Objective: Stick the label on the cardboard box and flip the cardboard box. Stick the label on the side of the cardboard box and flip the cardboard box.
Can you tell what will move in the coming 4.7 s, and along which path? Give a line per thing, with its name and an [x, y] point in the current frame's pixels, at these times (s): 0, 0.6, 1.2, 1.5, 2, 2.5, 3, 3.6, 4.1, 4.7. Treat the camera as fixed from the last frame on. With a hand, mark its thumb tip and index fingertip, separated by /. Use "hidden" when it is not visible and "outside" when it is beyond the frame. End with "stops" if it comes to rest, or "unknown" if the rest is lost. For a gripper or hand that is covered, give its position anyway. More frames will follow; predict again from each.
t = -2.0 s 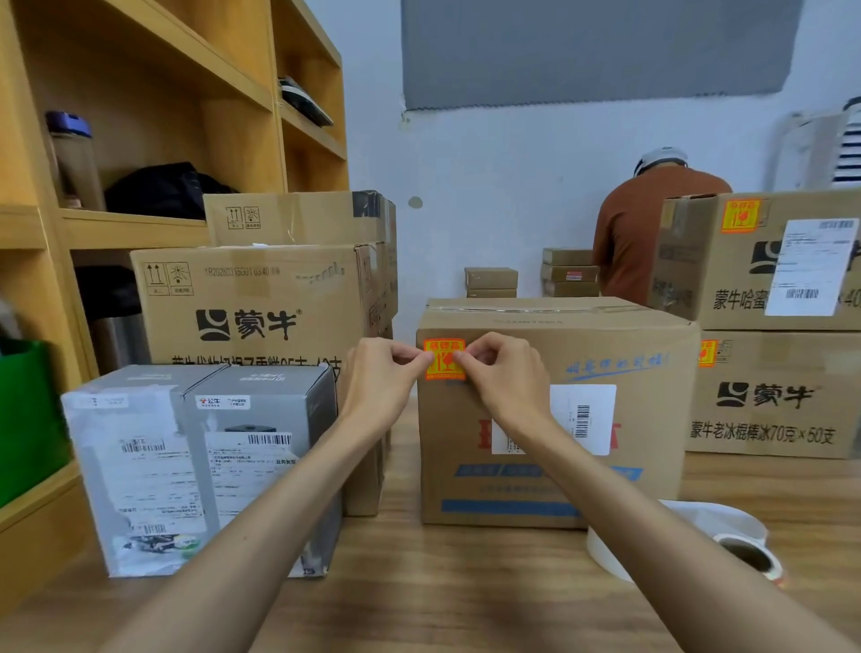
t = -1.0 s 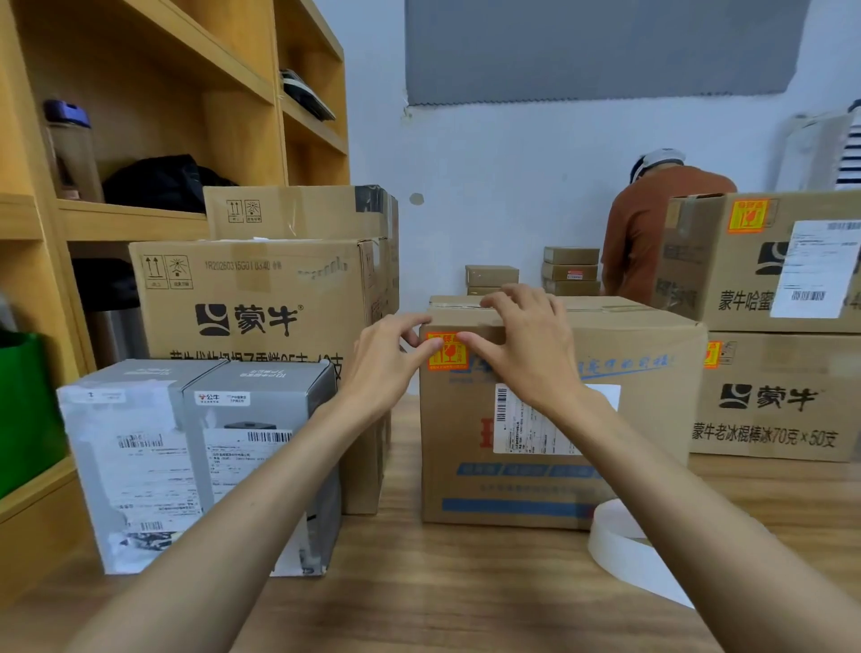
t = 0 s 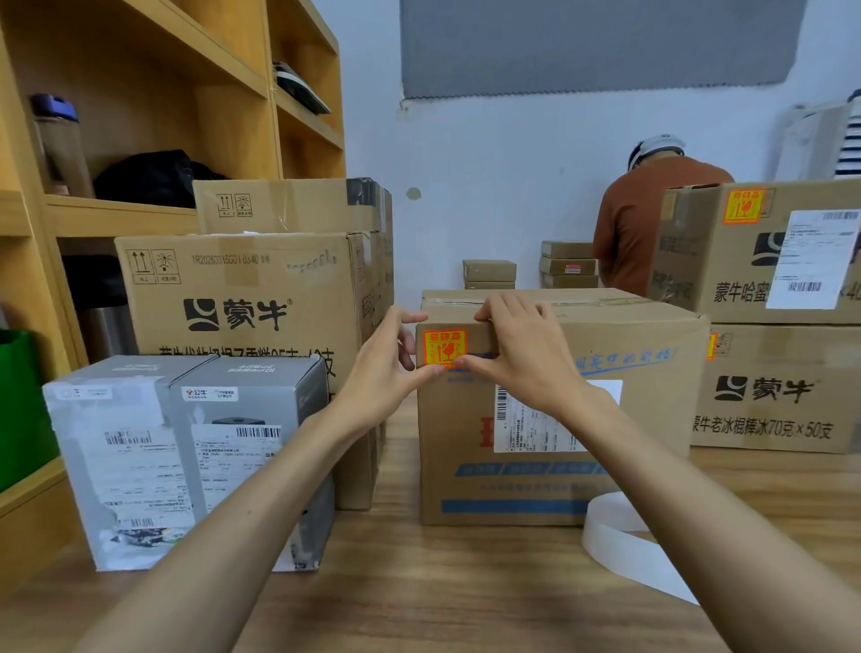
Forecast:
cardboard box with blue and red print: [560, 408] [560, 408] [537, 415] [540, 412] [542, 418] [520, 418] stops
roll of orange labels with backing strip: [643, 555] [643, 555] [643, 555] [643, 555] [643, 555] [643, 555] [643, 555] [766, 583] [784, 584] [790, 584]
orange fragile label: [444, 349] [445, 348] [483, 363] [481, 354] [578, 366] hidden hidden hidden hidden hidden
orange fragile label: hidden hidden hidden hidden hidden hidden hidden hidden [728, 589] [740, 602]
left hand: [443, 363]/[426, 318] [428, 342]/[430, 320] [460, 353]/[465, 330] [407, 318]/[416, 289] [441, 330]/[446, 296] [450, 347]/[453, 314] [511, 377]/[516, 357] [758, 593]/[747, 581] [694, 560]/[705, 570] [712, 573]/[722, 583]
right hand: [452, 360]/[482, 325] [459, 341]/[482, 325] [487, 324]/[506, 329] [447, 351]/[474, 330] [550, 353]/[571, 348] [614, 339]/[603, 316] [643, 381]/[638, 368] [787, 589]/[758, 570] [758, 580]/[763, 580] [743, 616]/[766, 616]

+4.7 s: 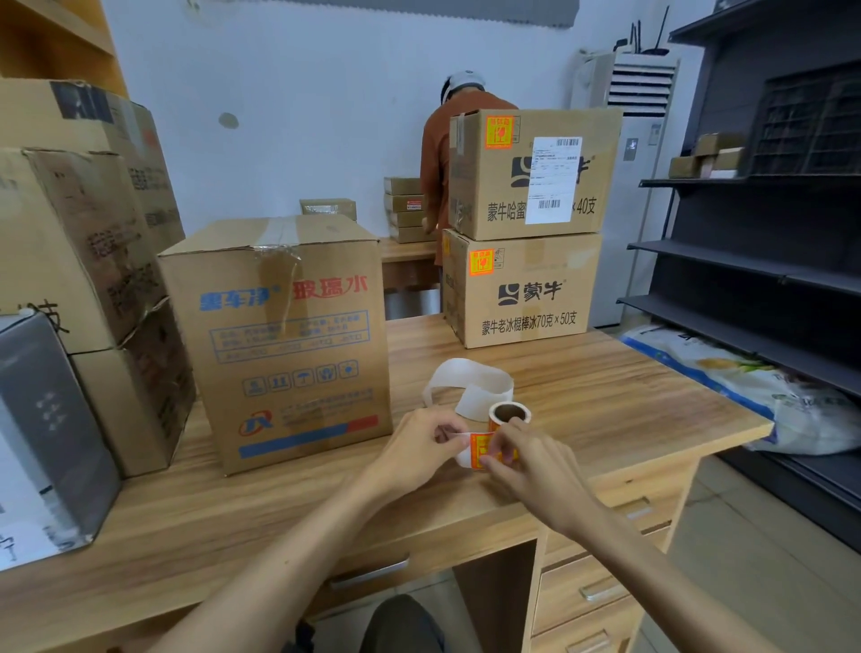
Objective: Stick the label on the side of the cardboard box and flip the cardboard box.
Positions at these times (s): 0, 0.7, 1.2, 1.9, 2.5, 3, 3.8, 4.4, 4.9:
roll of orange labels with backing strip: [509, 427] [508, 426] [509, 427] [508, 425] [486, 415] stops
orange fragile label: [482, 450] [479, 457] [483, 450] [545, 441] [409, 381] [277, 342] [205, 291] [198, 285] [196, 284]
left hand: [467, 436]/[472, 440] [467, 439]/[484, 444] [468, 432]/[479, 437] [460, 420]/[472, 423] [405, 364]/[406, 380] [256, 348]/[263, 355] [181, 285]/[188, 302] [176, 278]/[178, 295] [168, 272]/[144, 271]
right hand: [481, 458]/[496, 454] [477, 443]/[491, 450] [492, 446]/[496, 457] [561, 439]/[561, 451] [410, 393]/[421, 399] [306, 337]/[314, 346] [217, 271]/[230, 283] [214, 267]/[231, 281] [221, 265]/[249, 265]

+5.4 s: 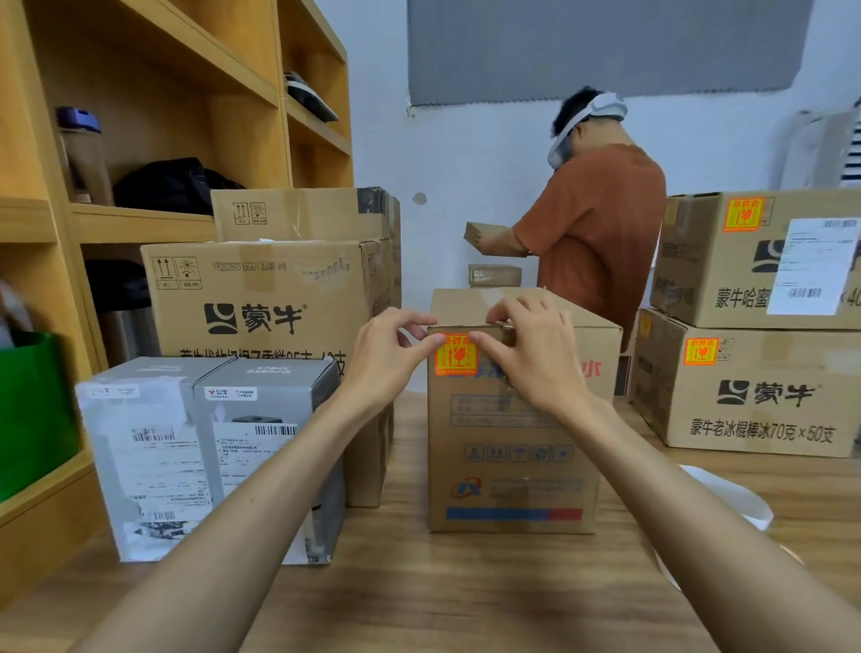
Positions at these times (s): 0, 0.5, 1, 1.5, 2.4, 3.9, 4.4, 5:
cardboard box with blue and red print: [522, 409] [522, 409] [522, 409] [522, 409] [521, 409] [581, 342] [591, 334] [691, 388]
orange fragile label: hidden hidden hidden hidden hidden [487, 319] [503, 318] [509, 313]
left hand: [443, 330]/[436, 319] [443, 336]/[436, 327] [454, 366]/[435, 324] [446, 368]/[438, 322] [438, 361]/[427, 307] [486, 337]/[482, 294] [500, 333]/[499, 292] [437, 279]/[439, 272]
right hand: [472, 331]/[491, 326] [469, 340]/[492, 327] [466, 365]/[492, 326] [472, 370]/[493, 326] [563, 355]/[563, 319] [634, 326]/[642, 292] [646, 320]/[659, 299] [537, 313]/[551, 316]

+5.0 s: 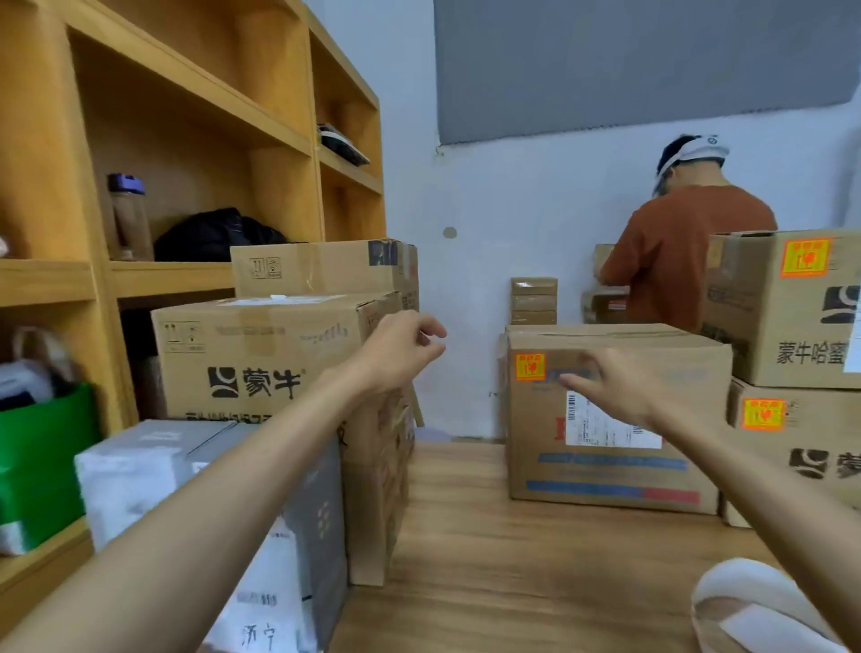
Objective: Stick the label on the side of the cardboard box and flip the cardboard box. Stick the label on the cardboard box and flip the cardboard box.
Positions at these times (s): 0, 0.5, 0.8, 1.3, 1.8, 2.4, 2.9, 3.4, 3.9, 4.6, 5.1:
roll of orange labels with backing strip: [774, 622] [774, 622] [774, 622] [774, 622] [774, 622] [774, 622] [774, 622] outside outside outside outside
small Mengniu 65g x 40 cardboard box: [280, 370] [280, 370] [303, 380] [359, 354] [546, 414] [537, 546] [545, 565] [545, 583] stops
left hand: [442, 339]/[446, 331] [194, 282]/[193, 268] [196, 302]/[174, 290] [246, 279]/[235, 261] [445, 351]/[428, 302] [442, 521]/[425, 466] [485, 530]/[472, 466] outside outside outside outside
right hand: [555, 375]/[573, 376] [359, 325]/[388, 313] [326, 312]/[355, 290] [405, 309]/[425, 272] [685, 386]/[683, 330] [658, 546]/[654, 472] [694, 571]/[700, 500] outside outside outside outside

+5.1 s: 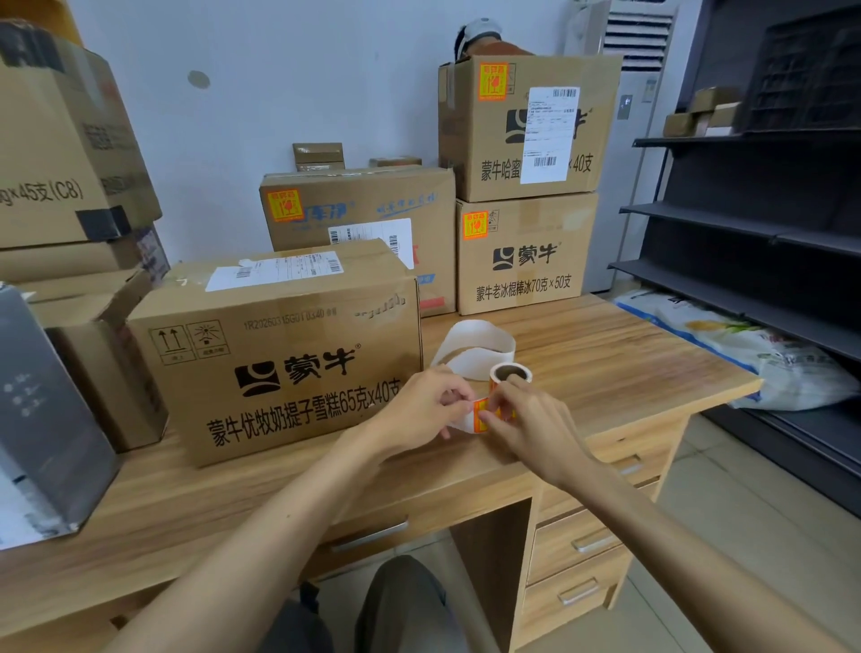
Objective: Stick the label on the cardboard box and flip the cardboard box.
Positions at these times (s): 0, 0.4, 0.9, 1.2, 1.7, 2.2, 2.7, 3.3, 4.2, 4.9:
orange fragile label: [483, 415] [482, 421] [481, 417] [486, 413] [543, 404] [417, 365] [258, 378] [178, 368] [170, 351] [174, 342]
left hand: [472, 401]/[475, 409] [469, 404]/[480, 410] [468, 401]/[481, 407] [467, 397]/[476, 402] [465, 389]/[476, 388] [408, 342]/[409, 371] [240, 375]/[244, 383] [157, 357]/[163, 367] [151, 338]/[147, 349] [157, 333]/[134, 353]
right hand: [480, 414]/[494, 412] [473, 414]/[493, 417] [489, 411]/[493, 415] [502, 413]/[509, 421] [560, 405]/[568, 412] [426, 379]/[437, 384] [294, 363]/[298, 370] [202, 358]/[210, 360] [189, 338]/[198, 349] [197, 330]/[220, 343]

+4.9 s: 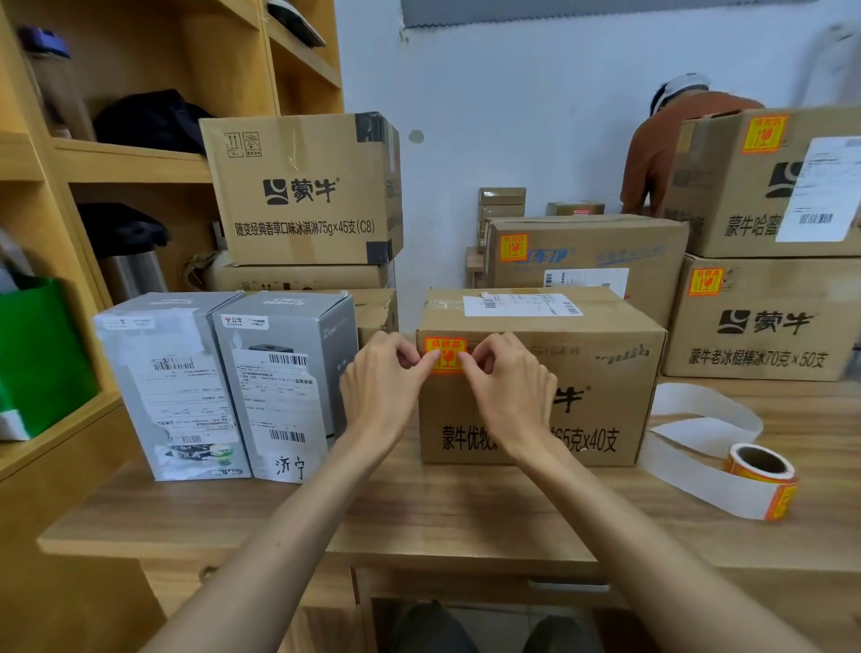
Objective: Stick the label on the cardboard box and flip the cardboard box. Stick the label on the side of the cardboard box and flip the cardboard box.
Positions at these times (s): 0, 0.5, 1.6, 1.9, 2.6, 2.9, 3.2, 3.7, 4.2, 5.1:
small Mengniu 65g x 40 cardboard box: [538, 378] [538, 378] [538, 378] [538, 378] [562, 394] [560, 397] [526, 402] [520, 386] [524, 377] [512, 378]
orange fragile label: [445, 355] [451, 362] [456, 362] [457, 362] [501, 390] [499, 387] [569, 388] hidden hidden hidden
left hand: [435, 345]/[417, 358] [447, 338]/[435, 327] [452, 369]/[440, 334] [449, 364]/[440, 336] [427, 316]/[437, 303] [434, 313]/[443, 299] [430, 355]/[437, 326] [454, 367]/[459, 330] [466, 359]/[474, 306] [734, 483]/[734, 462]
right hand: [464, 349]/[478, 362] [464, 341]/[483, 327] [467, 364]/[497, 336] [470, 355]/[495, 336] [482, 385]/[532, 356] [472, 385]/[526, 351] [550, 398]/[562, 353] [589, 366]/[597, 344] [605, 375]/[603, 335] [793, 501]/[767, 472]

